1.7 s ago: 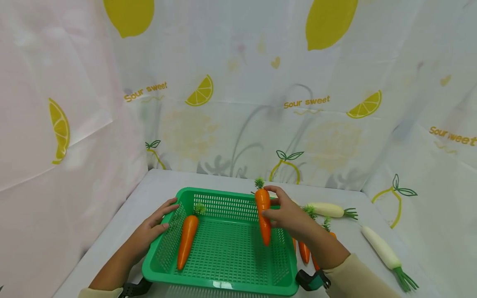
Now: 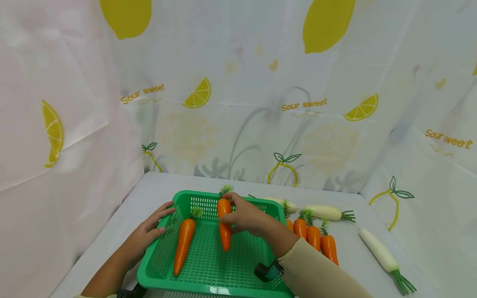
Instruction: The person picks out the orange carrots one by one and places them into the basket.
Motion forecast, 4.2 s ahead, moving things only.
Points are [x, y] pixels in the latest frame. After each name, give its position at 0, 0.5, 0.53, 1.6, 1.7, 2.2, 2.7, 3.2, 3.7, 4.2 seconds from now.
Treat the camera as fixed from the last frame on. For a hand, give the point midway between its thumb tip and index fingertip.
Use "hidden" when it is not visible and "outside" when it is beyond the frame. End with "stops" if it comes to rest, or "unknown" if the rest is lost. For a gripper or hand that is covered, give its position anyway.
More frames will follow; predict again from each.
orange carrot with green top: [224, 222] [217, 228] [216, 228] [207, 239] [206, 240] [204, 242] [203, 244] [203, 245] stops
right hand: [217, 210] [208, 216] [207, 216] [196, 227] [196, 228] [195, 230] [195, 232] [195, 233] [194, 232] [199, 230]

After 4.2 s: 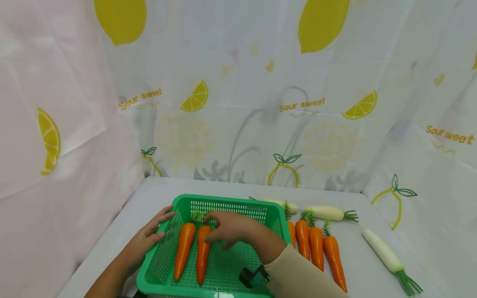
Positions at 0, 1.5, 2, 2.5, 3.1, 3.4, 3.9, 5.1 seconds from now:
right hand: [199, 234] [249, 216] [265, 217] [277, 217] [290, 218] [295, 220] [299, 224] [320, 230]

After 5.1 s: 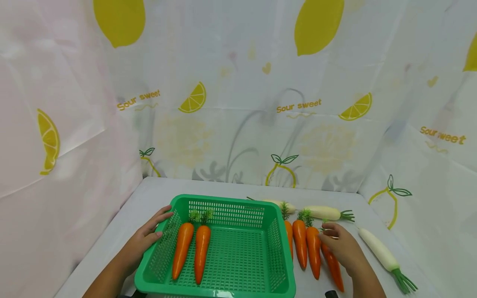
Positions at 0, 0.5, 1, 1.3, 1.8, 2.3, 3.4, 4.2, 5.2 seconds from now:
orange carrot with green top: [332, 263] [332, 263] [331, 261] [330, 261] [331, 262] [331, 261] [328, 257] [321, 247] [305, 232]
right hand: [316, 229] [326, 232] [319, 240] [318, 241] [319, 241] [320, 241] [320, 235] [315, 227] [299, 213]

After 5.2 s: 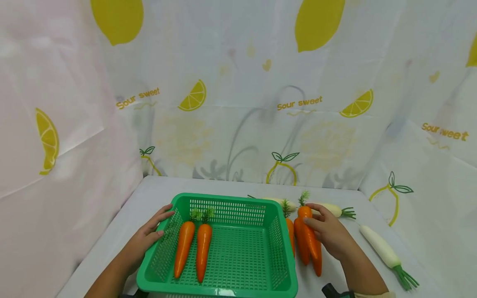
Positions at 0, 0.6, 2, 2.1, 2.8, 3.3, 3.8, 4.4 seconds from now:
orange carrot with green top: [308, 230] [298, 226] [263, 216] [261, 216] [245, 218] [234, 222] [225, 225] [220, 235]
right hand: [300, 211] [290, 207] [254, 200] [251, 200] [235, 203] [226, 208] [217, 211] [211, 221]

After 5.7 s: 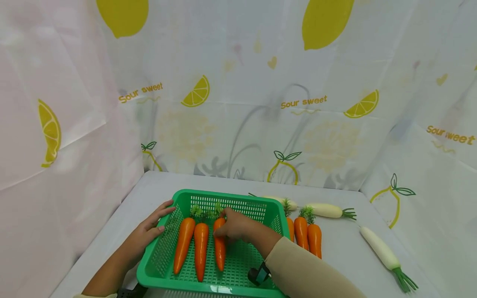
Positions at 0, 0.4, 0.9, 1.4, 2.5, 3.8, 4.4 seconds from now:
orange carrot with green top: [220, 242] [220, 243] [219, 245] [214, 247] stops
right hand: [212, 227] [212, 229] [212, 231] [210, 230] [214, 230] [237, 218] [268, 213]

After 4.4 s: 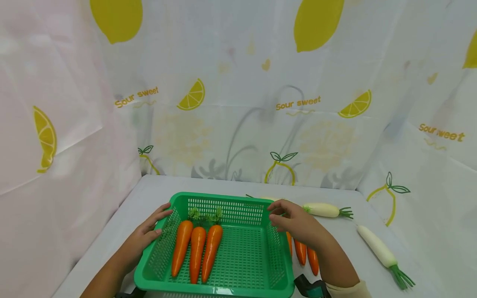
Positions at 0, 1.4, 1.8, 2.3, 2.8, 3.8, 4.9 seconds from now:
orange carrot with green top: [313, 260] [313, 260] [313, 260] [313, 260] [314, 250] stops
right hand: [265, 214] [299, 220] [308, 222] [309, 227] [307, 229] [306, 233] [313, 231]

